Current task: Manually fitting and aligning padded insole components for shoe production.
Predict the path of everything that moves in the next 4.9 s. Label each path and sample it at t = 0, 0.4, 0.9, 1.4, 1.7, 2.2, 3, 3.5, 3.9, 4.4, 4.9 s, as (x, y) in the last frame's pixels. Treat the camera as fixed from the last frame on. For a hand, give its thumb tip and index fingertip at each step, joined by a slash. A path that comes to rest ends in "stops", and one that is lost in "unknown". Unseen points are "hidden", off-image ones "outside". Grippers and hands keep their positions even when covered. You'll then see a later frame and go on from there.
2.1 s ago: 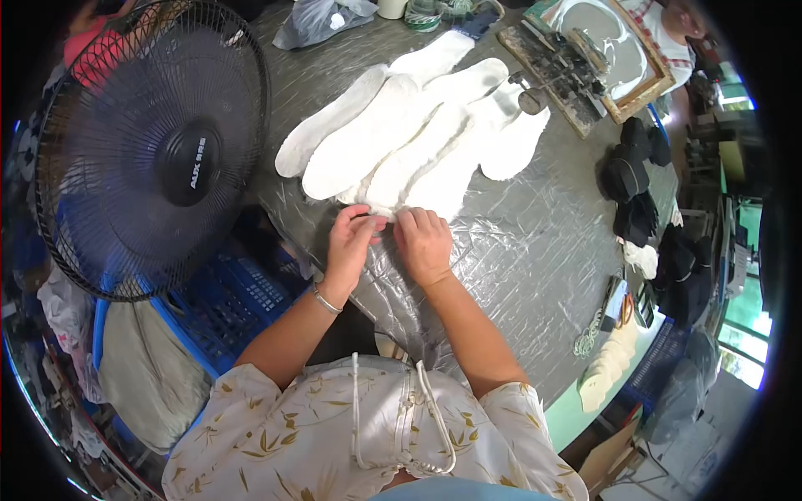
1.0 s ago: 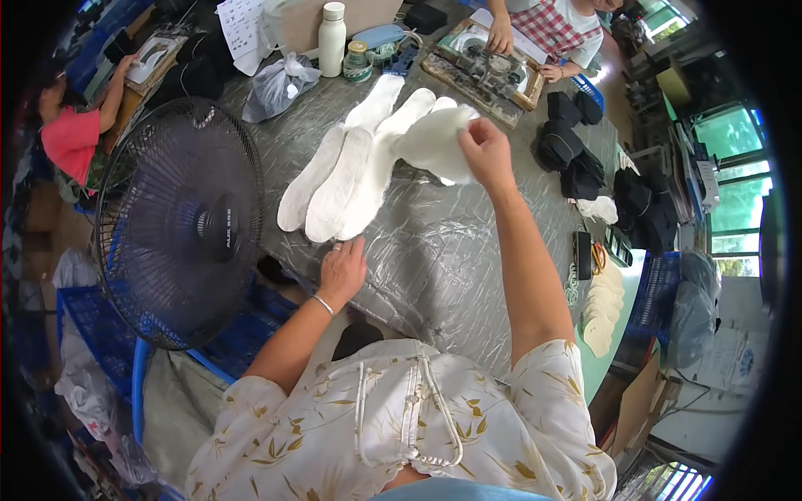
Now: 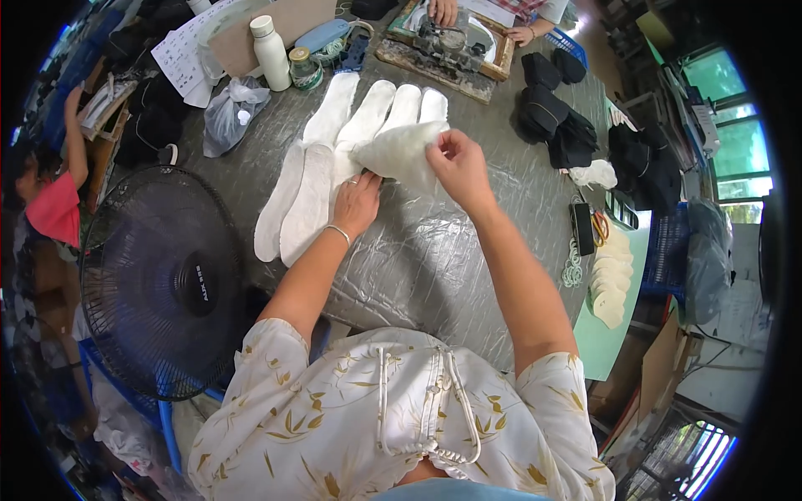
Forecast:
pair of white fleece insoles: (399, 155) (394, 135) (378, 137) (386, 128) (394, 88) (531, 183) (505, 271) stops
left hand: (376, 194)/(381, 175) (381, 179)/(381, 168) (382, 171)/(379, 174) (379, 177)/(380, 182) (378, 186)/(380, 189) (380, 194)/(379, 194) (427, 255)/(418, 238) (450, 286)/(441, 271) (368, 255)/(356, 241) (289, 247)/(275, 238) (315, 257)/(305, 241)
right hand: (430, 146)/(433, 148) (396, 114)/(403, 112) (393, 119)/(402, 120) (401, 104)/(409, 102) (409, 67)/(417, 63) (551, 175)/(555, 168) (480, 327)/(492, 306) (504, 300)/(501, 300) (523, 297)/(529, 289) (318, 275)/(312, 252) (310, 214)/(311, 191)

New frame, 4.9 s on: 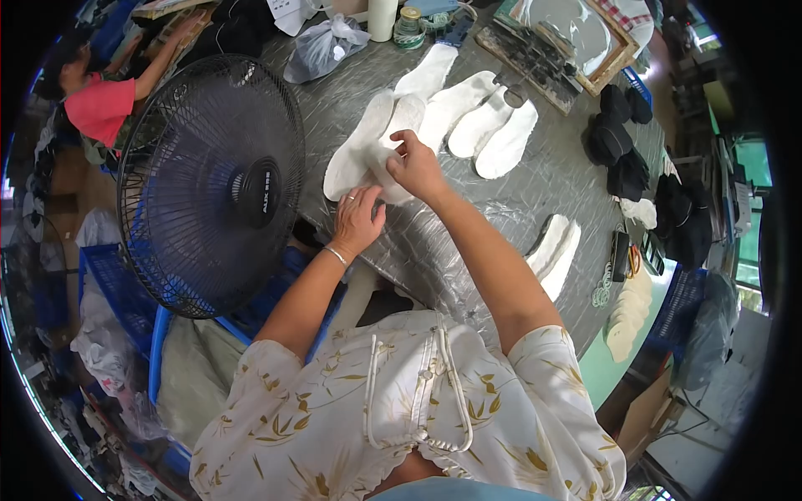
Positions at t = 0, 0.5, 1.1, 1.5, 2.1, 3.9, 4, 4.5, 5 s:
white fleece insole: (395, 140) (391, 139) (545, 51) (538, 232) (522, 241) (518, 250) stops
white fleece insole: (399, 188) (399, 188) (399, 188) (399, 188) (399, 188) (413, 164) (414, 163) (439, 131) (484, 88)
left hand: (380, 205)/(377, 186) (379, 209)/(366, 201) (373, 214)/(358, 206) (370, 213)/(360, 208) (440, 262)/(446, 251) (340, 201)/(335, 203) (343, 200)/(334, 201) (345, 193)/(350, 196) (341, 192)/(352, 194)
right hand: (392, 161)/(397, 140) (405, 150)/(414, 122) (597, 55)/(603, 16) (502, 266)/(502, 241) (472, 295)/(478, 278) (387, 223)/(389, 220) (395, 213)/(400, 211) (460, 128)/(461, 131) (513, 72)/(512, 77)

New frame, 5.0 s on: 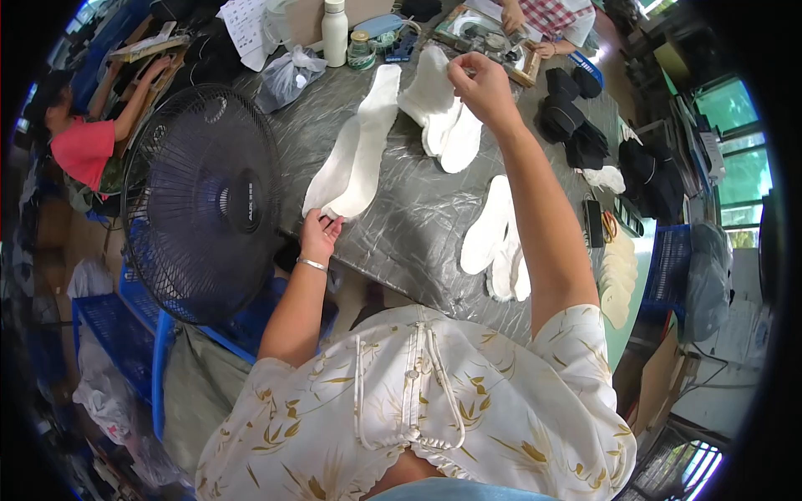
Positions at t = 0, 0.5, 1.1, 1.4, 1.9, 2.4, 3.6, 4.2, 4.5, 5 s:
white fleece insole: (429, 88) (409, 112) (397, 114) (415, 98) (480, 55) (443, 220) (449, 230) stops
white fleece insole: (331, 169) (331, 169) (331, 169) (331, 169) (331, 169) (331, 169) (334, 171) (340, 163) (322, 126) (339, 183)
white fleece insole: (362, 168) (373, 168) (369, 140) (369, 140) (369, 140) (369, 140) (362, 177) (358, 177) (367, 197) (369, 200)
left hand: (319, 206)/(328, 208) (358, 214)/(351, 209) (394, 141)/(393, 144) (388, 152)/(390, 155) (388, 154)/(389, 155) (386, 184)/(380, 179) (311, 211)/(311, 211) (310, 190)/(310, 190) (280, 126)/(281, 122) (319, 226)/(315, 219)
right hand: (448, 67)/(449, 71) (420, 93)/(425, 92) (414, 106)/(417, 104) (438, 75)/(442, 73) (497, 40)/(500, 39) (438, 266)/(435, 255) (361, 231)/(361, 228) (352, 226)/(353, 223) (372, 244)/(370, 240) (385, 253)/(384, 247)

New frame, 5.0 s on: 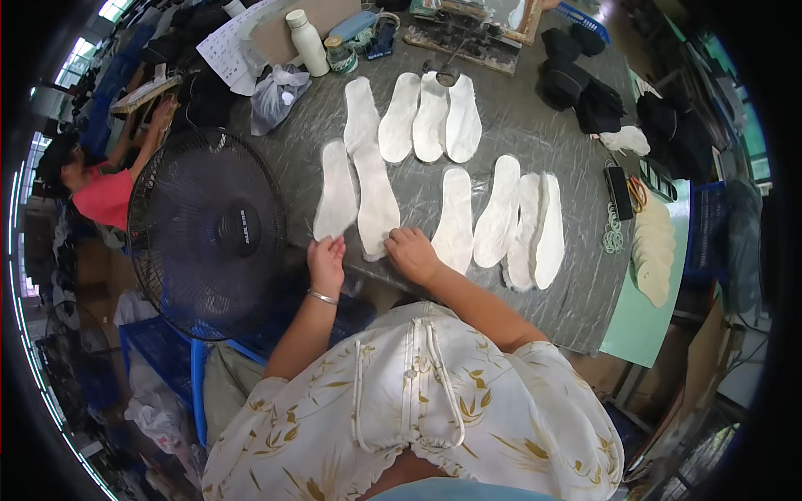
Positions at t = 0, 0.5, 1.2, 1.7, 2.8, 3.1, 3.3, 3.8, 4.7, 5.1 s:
white fleece insole: (497, 212) (497, 212) (497, 212) (497, 212) (497, 212) (497, 212) (497, 212) (497, 212) (460, 229) (465, 232)
white fleece insole: (454, 222) (454, 222) (454, 222) (454, 222) (454, 222) (454, 222) (454, 222) (454, 222) (434, 223) (439, 224)
white fleece insole: (375, 202) (382, 204) (381, 207) (377, 206) (386, 210) (384, 212) (391, 221) (385, 195) (385, 209) (385, 209)
left hand: (326, 236)/(323, 229) (359, 261)/(340, 243) (344, 137)/(343, 138) (344, 128)/(342, 134) (358, 105)/(347, 99) (370, 111)/(355, 91) (402, 170)/(404, 155) (405, 212)/(411, 201) (435, 283)/(443, 262) (439, 274)/(443, 254)
right hand: (393, 253)/(391, 248) (400, 259)/(384, 231) (406, 268)/(401, 257) (403, 267)/(397, 258) (400, 271)/(400, 259) (396, 271)/(399, 266) (396, 264)/(400, 256) (390, 273)/(389, 263) (477, 200)/(479, 185) (476, 201)/(475, 189)

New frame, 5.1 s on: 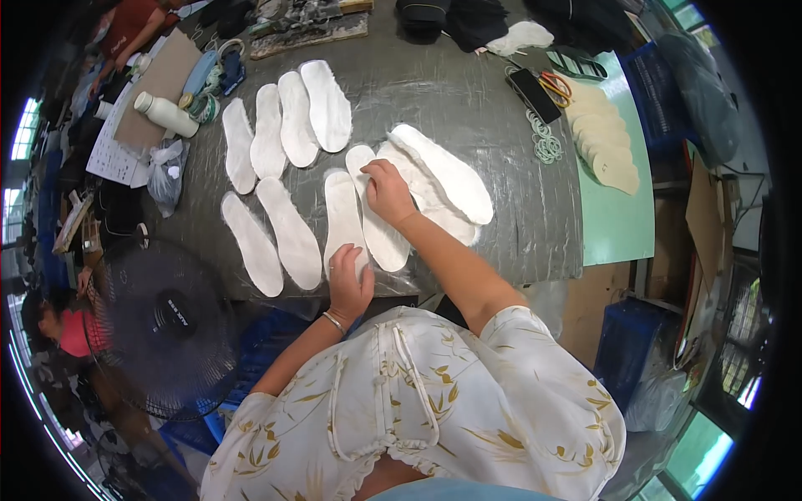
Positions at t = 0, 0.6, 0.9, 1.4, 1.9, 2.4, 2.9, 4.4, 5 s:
white fleece insole: (377, 215) (384, 199) (384, 199) (384, 199) hidden hidden hidden hidden hidden
yellow-framed woven stool: hidden (572, 371) (527, 380) (524, 390) (495, 416) hidden hidden hidden hidden
large brown cardboard sheet: (702, 207) (702, 207) (702, 207) (702, 207) (702, 207) (702, 207) (702, 207) (700, 223) (722, 243)
left hand: (368, 269)/(362, 250) (392, 257)/(400, 235) (444, 261)/(440, 257) (448, 280)/(460, 274) (482, 257)/(502, 240) (577, 277)/(598, 265) (601, 306)/(616, 294) (675, 194)/(661, 188) (686, 211)/(679, 219)
right hand: (373, 181)/(365, 171) (519, 312)/(516, 311) (488, 353)/(506, 362) (497, 324)/(502, 331) (457, 388)/(453, 392) (560, 373)/(559, 369) (502, 401)/(491, 407) (686, 307)/(681, 304) (698, 277)/(693, 273)

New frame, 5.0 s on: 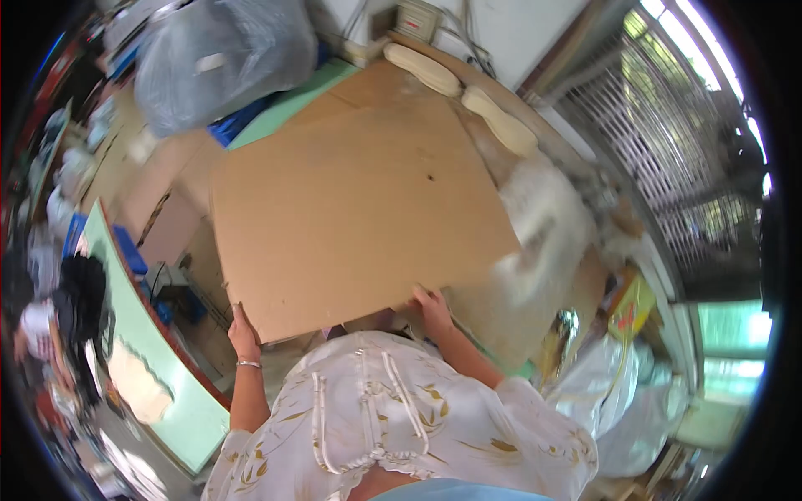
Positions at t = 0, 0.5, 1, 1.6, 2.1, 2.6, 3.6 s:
large brown cardboard sheet: (357, 219) (372, 204) (269, 254) (207, 287) (223, 262) stops
left hand: (235, 303)/(252, 311) (222, 286)/(234, 284) (189, 355)/(201, 372) (201, 387)/(212, 399) (194, 370)/(181, 368) (351, 249)/(347, 235) (493, 115)/(491, 121)
right hand: (418, 287)/(414, 281) (461, 264)/(456, 261) (402, 286)/(394, 279) (318, 258)/(323, 262) (320, 271)/(322, 277) (454, 353)/(451, 349) (417, 408)/(411, 410)

